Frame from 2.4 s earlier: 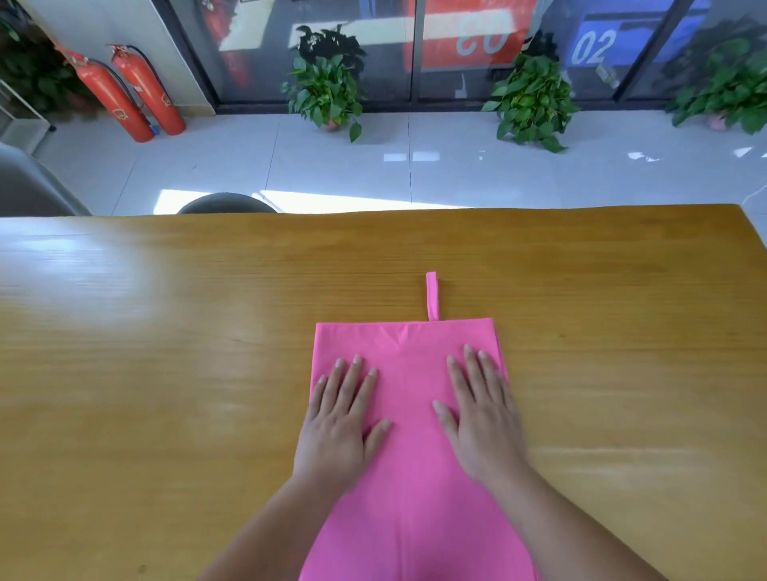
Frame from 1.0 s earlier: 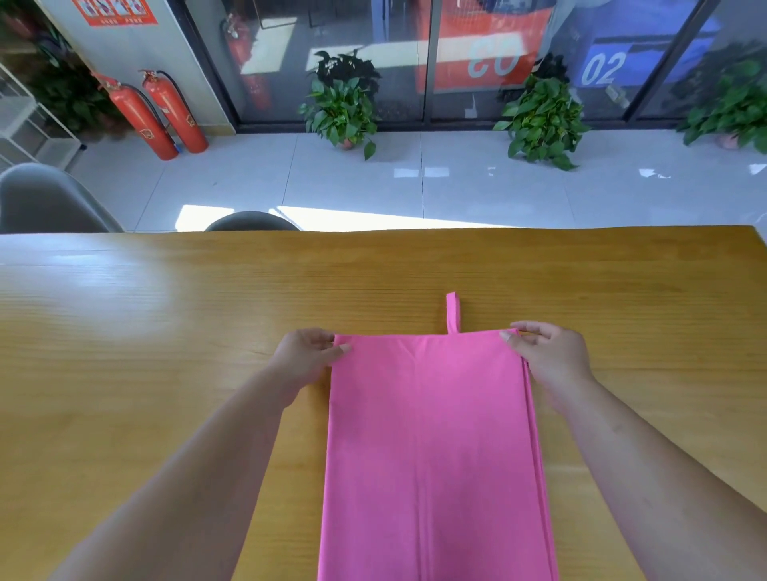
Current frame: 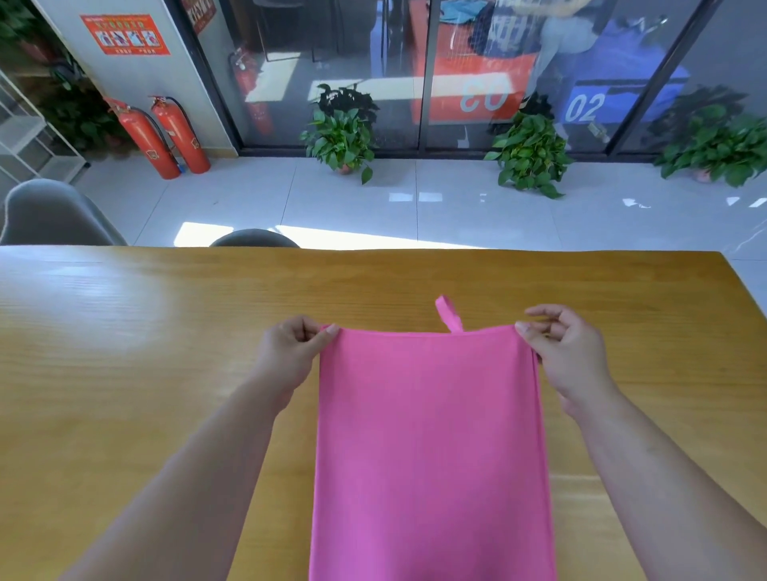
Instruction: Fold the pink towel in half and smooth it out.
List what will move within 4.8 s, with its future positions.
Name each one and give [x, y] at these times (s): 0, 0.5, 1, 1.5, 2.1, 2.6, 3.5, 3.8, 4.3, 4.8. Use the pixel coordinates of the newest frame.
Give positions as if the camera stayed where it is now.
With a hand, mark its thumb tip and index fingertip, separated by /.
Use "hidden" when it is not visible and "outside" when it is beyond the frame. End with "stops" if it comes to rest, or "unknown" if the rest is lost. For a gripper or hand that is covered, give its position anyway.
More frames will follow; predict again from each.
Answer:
pink towel: [431, 461] [422, 467] [421, 481] [421, 513] [418, 511] [420, 484] [422, 444] [426, 469] [427, 496] [439, 542]
left hand: [335, 329]/[324, 341] [360, 378]/[341, 353] [406, 442]/[386, 392] [407, 526]/[390, 464] [406, 530]/[394, 471] [377, 482]/[364, 428] [404, 518]/[396, 461] outside/[355, 516] outside outside
right hand: [520, 329]/[528, 318] [476, 386]/[492, 359] [427, 427]/[443, 383] [430, 524]/[444, 468] [424, 536]/[439, 481] [454, 486]/[468, 439] [426, 517]/[437, 465] outside/[484, 535] outside outside

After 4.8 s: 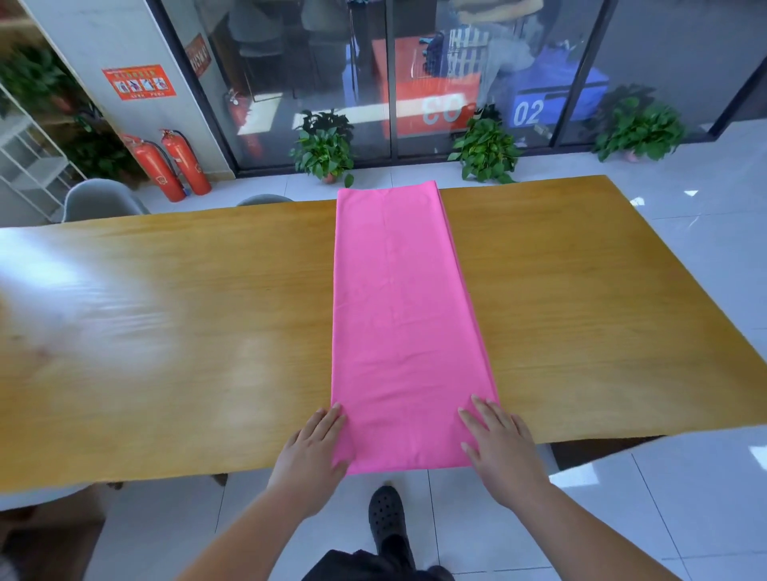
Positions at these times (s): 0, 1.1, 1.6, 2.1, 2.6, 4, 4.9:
pink towel: [405, 323] [396, 319] [396, 304] [397, 302] [380, 304] [419, 312] [422, 332]
left hand: [348, 452]/[342, 406] [293, 354]/[299, 327] [339, 307]/[343, 284] [344, 285]/[340, 268] [323, 281]/[327, 267] [403, 359]/[413, 329] [476, 473]/[480, 470]
right hand: [465, 436]/[462, 404] [316, 398]/[331, 362] [327, 401]/[343, 371] [338, 407]/[346, 376] [337, 379]/[331, 340] [453, 367]/[450, 360] [473, 429]/[484, 398]

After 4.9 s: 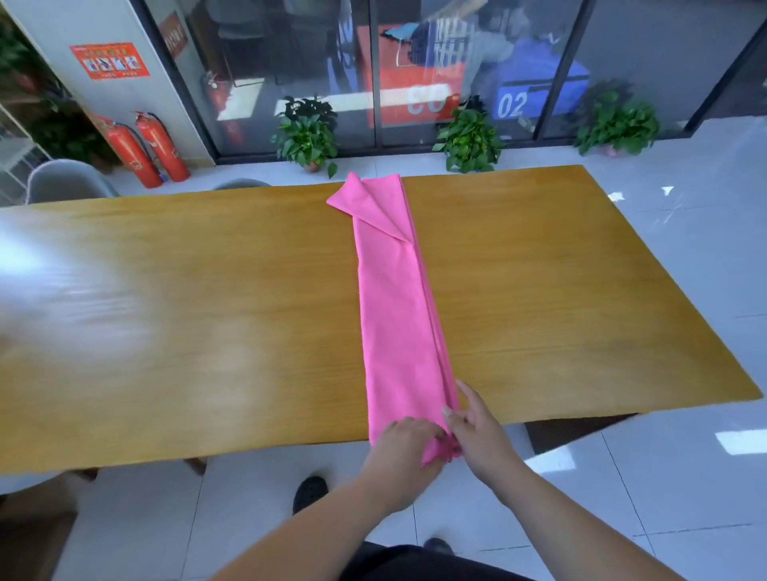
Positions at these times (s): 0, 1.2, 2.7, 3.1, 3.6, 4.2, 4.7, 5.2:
pink towel: [395, 314] [407, 324] [411, 328] [415, 330] [416, 360] [414, 355] [412, 345] [416, 352]
left hand: [445, 450]/[451, 448] [400, 469]/[372, 431] [394, 452]/[396, 422] [396, 454]/[393, 413] [380, 539]/[402, 506] [386, 447]/[397, 415] [393, 423]/[401, 402] [388, 399]/[398, 377]
right hand: [445, 409]/[456, 378] [472, 438]/[467, 421] [472, 442]/[458, 404] [483, 430]/[471, 395] [493, 511]/[472, 477] [441, 432]/[440, 411] [433, 419]/[437, 389] [429, 393]/[433, 380]

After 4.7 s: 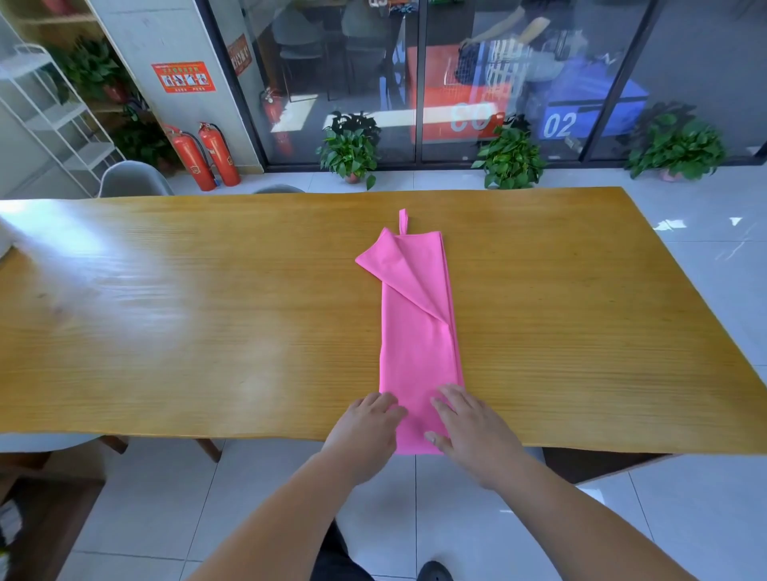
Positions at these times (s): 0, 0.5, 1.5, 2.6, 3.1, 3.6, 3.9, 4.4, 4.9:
pink towel: [417, 353] [420, 361] [411, 332] [418, 312] [418, 308] [417, 274] [418, 274] [421, 293] [419, 300]
left hand: [390, 429]/[401, 409] [387, 403]/[400, 383] [370, 321]/[366, 300] [391, 251]/[392, 237] [394, 256]/[396, 249] [394, 221]/[384, 219] [394, 218]/[390, 212] [390, 222]/[384, 219] [358, 282]/[351, 265]
right hand: [428, 429]/[438, 400] [427, 402]/[435, 391] [415, 304]/[421, 279] [438, 255]/[439, 254] [430, 255]/[439, 259] [434, 217]/[440, 216] [437, 211]/[441, 206] [444, 223]/[446, 216] [392, 278]/[402, 258]

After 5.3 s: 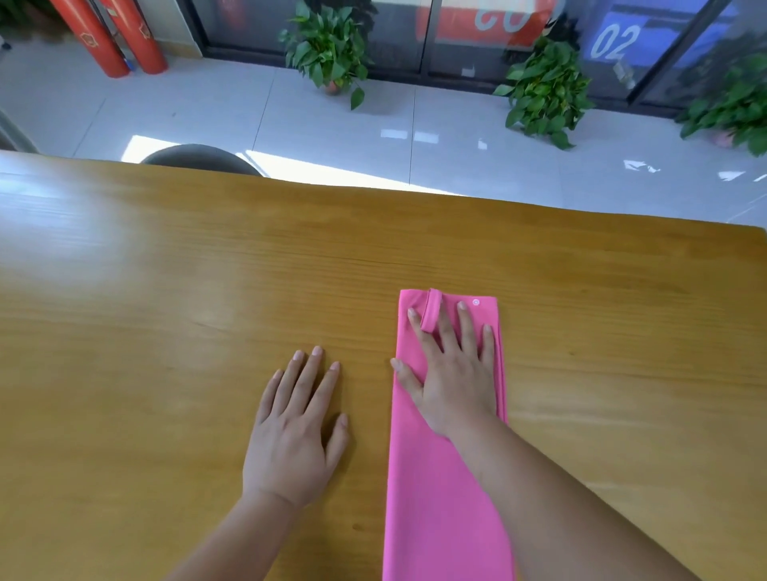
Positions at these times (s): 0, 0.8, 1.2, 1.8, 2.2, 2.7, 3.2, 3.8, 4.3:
pink towel: [446, 441] [455, 398] [459, 406] [454, 408] [453, 406] [450, 398] [450, 394] [449, 406] [449, 409]
left hand: [337, 415]/[329, 365] [339, 414]/[330, 365] [339, 412]/[329, 364] [339, 412]/[329, 365] [340, 413]/[330, 365] [340, 411]/[329, 364] [340, 412]/[330, 364] [340, 414]/[337, 372] [426, 560]/[415, 483]
right hand: [399, 356]/[420, 309] [412, 326]/[439, 286] [415, 397]/[448, 350] [410, 422]/[443, 371] [407, 354]/[437, 312] [408, 373]/[442, 329] [404, 420]/[442, 371] [410, 478]/[440, 422] [444, 544]/[458, 482]

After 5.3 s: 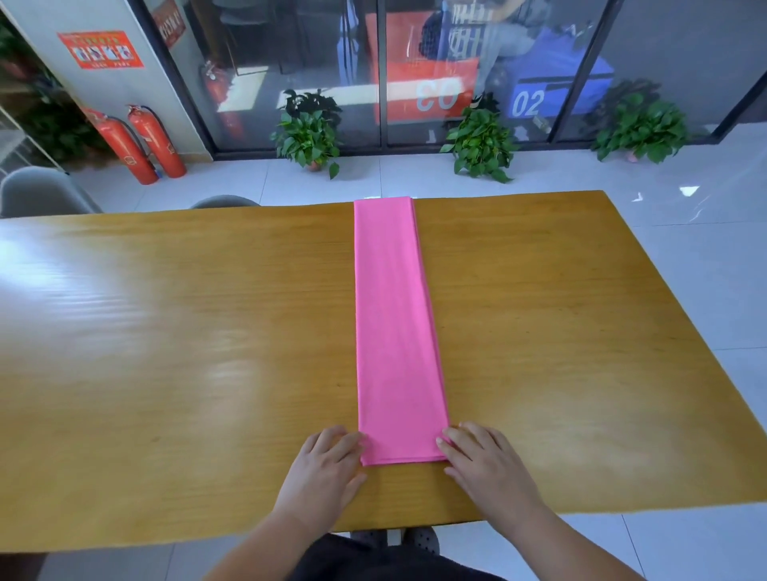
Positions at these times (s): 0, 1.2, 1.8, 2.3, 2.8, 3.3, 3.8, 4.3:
left hand: [364, 482]/[360, 459] [368, 424]/[366, 416] [365, 436]/[371, 423] [367, 428]/[360, 420] [369, 446]/[368, 413] [370, 425]/[364, 417] [368, 431]/[366, 409] [360, 429]/[370, 419]
right hand: [453, 481]/[445, 449] [440, 423]/[442, 409] [458, 437]/[442, 417] [445, 421]/[449, 415] [450, 430]/[440, 410] [442, 421]/[448, 412] [449, 420]/[439, 398] [456, 420]/[444, 408]

